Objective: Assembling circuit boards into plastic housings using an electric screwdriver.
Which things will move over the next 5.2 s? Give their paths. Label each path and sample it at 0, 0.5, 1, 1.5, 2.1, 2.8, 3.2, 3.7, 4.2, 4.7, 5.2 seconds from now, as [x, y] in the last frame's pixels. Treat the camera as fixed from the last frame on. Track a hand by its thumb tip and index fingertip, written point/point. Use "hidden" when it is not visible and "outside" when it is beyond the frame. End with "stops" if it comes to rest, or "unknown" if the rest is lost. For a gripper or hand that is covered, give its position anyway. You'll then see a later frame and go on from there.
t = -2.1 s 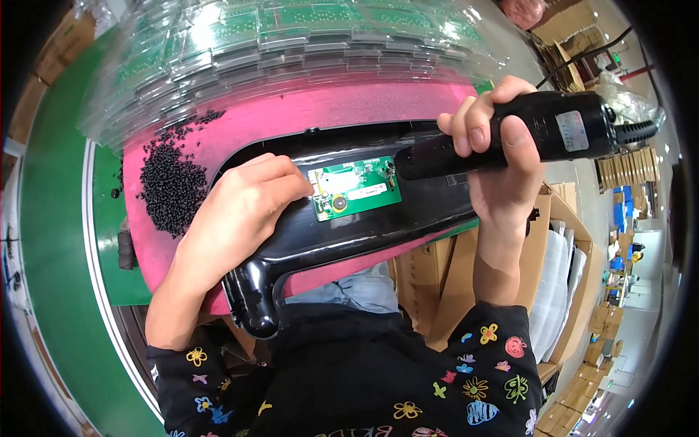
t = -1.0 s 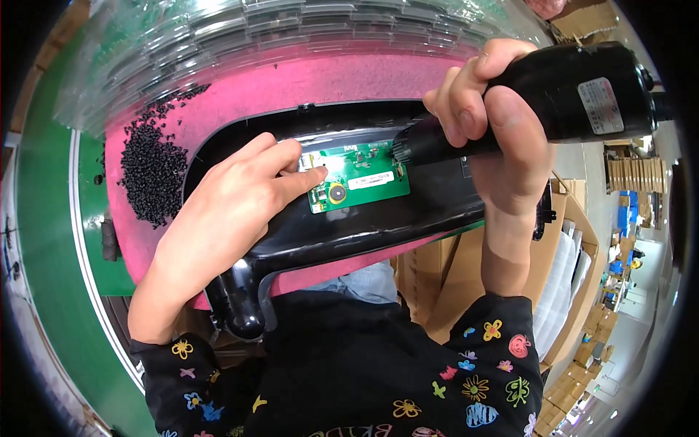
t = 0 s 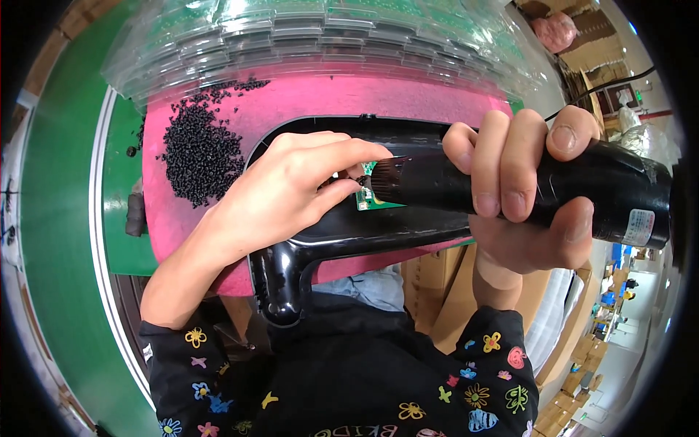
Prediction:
black electric screwdriver: [530, 188] [527, 144] [508, 116] [491, 91] [488, 94] [537, 160] [535, 175] [541, 189] [540, 195] [536, 202] [512, 183]
left hand: [350, 185]/[385, 152] [342, 174]/[372, 141] [337, 167]/[365, 141] [336, 168]/[364, 141] [339, 175]/[374, 138] [365, 192]/[407, 150] [366, 194]/[406, 156] [354, 198]/[385, 159] [357, 194]/[380, 161] [352, 189]/[383, 164] [346, 179]/[375, 150]
right hand: [595, 242]/[570, 134] [531, 147]/[503, 90] [476, 117]/[461, 79] [421, 102]/[415, 63] [433, 103]/[419, 76] [610, 146]/[579, 106] [604, 167]/[574, 124] [612, 190]/[586, 141] [604, 208]/[579, 145] [585, 222]/[558, 151] [499, 199]/[480, 136]

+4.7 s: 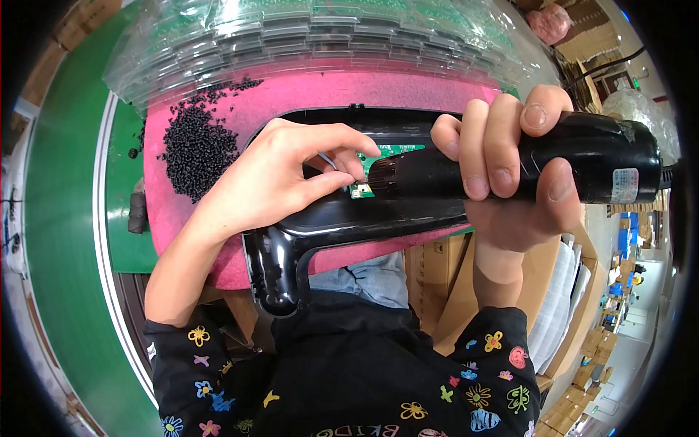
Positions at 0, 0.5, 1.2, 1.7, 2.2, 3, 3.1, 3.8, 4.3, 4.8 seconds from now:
black electric screwdriver: [522, 164] [508, 155] [511, 173] [534, 183] [546, 157] [531, 132] [534, 150] [526, 194] [547, 153] [547, 153]
left hand: [345, 178]/[374, 152] [339, 169]/[366, 139] [344, 188]/[383, 143] [373, 213]/[404, 129] [289, 127]/[254, 85] [327, 145]/[335, 129] [336, 159]/[348, 136] [349, 192]/[347, 174] [323, 144]/[330, 115] [317, 141]/[327, 101]
right hand: [576, 180]/[537, 110] [481, 163]/[460, 108] [524, 184]/[484, 116] [620, 233]/[600, 151] [534, 145]/[530, 110] [497, 123]/[488, 97] [534, 139]/[512, 100] [634, 234]/[617, 157] [549, 138]/[528, 107] [521, 142]/[506, 110]

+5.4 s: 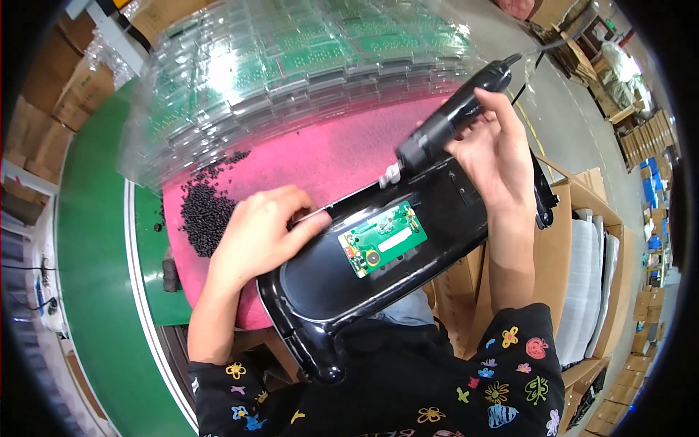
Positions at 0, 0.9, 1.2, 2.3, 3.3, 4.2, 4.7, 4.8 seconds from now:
black electric screwdriver: [453, 116] [431, 99] stops
black plastic housing: [388, 260] [112, 282] [106, 301] hidden hidden hidden [123, 390] [123, 390]
green circuit board: [382, 238] [100, 282] [103, 316] hidden hidden hidden [125, 389] [125, 389]
black plastic housing: hidden hidden hidden hidden [585, 279] [636, 217] [396, 229] [380, 225]
white foam sheet: [579, 286] [579, 286] [584, 291] [593, 299] [597, 285] stops
left hand: [324, 221]/[308, 212] [135, 351]/[119, 325] [105, 338]/[108, 320] [317, 269]/[331, 265] [313, 267]/[325, 262] [321, 275]/[327, 272] [318, 215]/[321, 171] [300, 202]/[293, 182]
right hand: [482, 92]/[469, 90] [433, 193]/[437, 172] [440, 190]/[443, 177] [562, 276]/[569, 267] [567, 283]/[572, 279] unknown

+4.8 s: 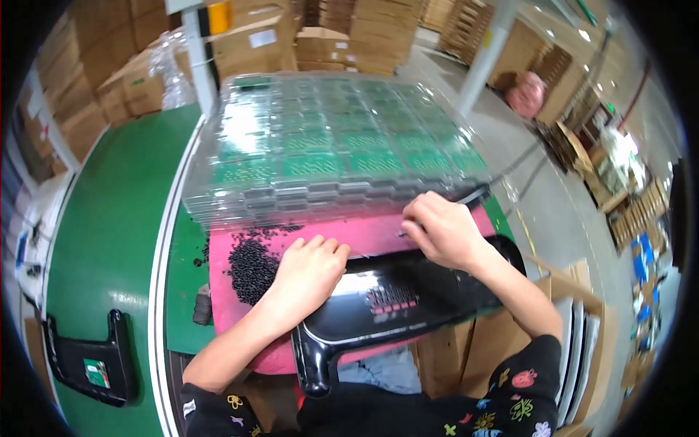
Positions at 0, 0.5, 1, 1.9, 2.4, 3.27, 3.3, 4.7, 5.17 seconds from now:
black electric screwdriver: [470, 199] [470, 199] [470, 199] [470, 199] [470, 199] [470, 199] [470, 199] [470, 199] [449, 206]
green circuit board: [251, 82] [251, 82] [254, 72] [409, 275] [396, 301] [384, 288] stops
left hand: [338, 271]/[337, 255] [344, 279]/[347, 264] [350, 274]/[352, 260] [356, 287]/[388, 246] [352, 317]/[370, 277] [350, 313]/[356, 277] [350, 313]/[356, 277] [349, 309]/[353, 269] [270, 247]/[266, 226]
right hand: [408, 225]/[412, 216] [272, 98]/[274, 82] [269, 85]/[266, 72] [445, 260]/[443, 256] [420, 326]/[429, 281] [409, 305]/[413, 272] [410, 305]/[413, 272] [432, 278]/[437, 246] [479, 185]/[486, 177]

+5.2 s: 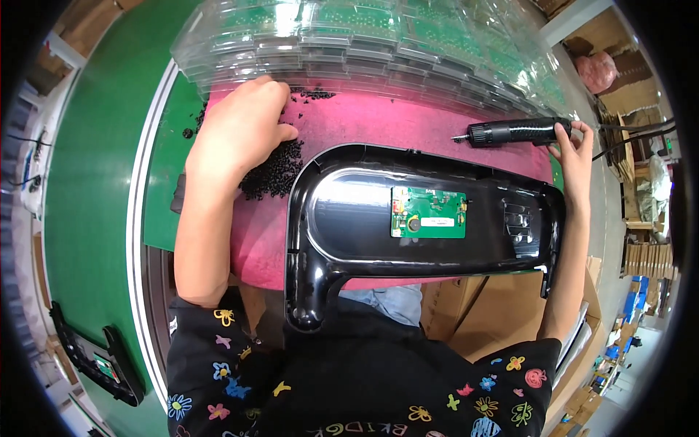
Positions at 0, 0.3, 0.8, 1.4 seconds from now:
black electric screwdriver: [519, 132] [523, 110] [548, 167] [584, 234]
left hand: [282, 125]/[280, 97] [265, 129]/[272, 116] [358, 135]/[370, 125] [423, 180]/[434, 155]
right hand: [560, 124]/[567, 120] [535, 90]/[530, 76] [608, 170]/[594, 128] [643, 294]/[654, 245]

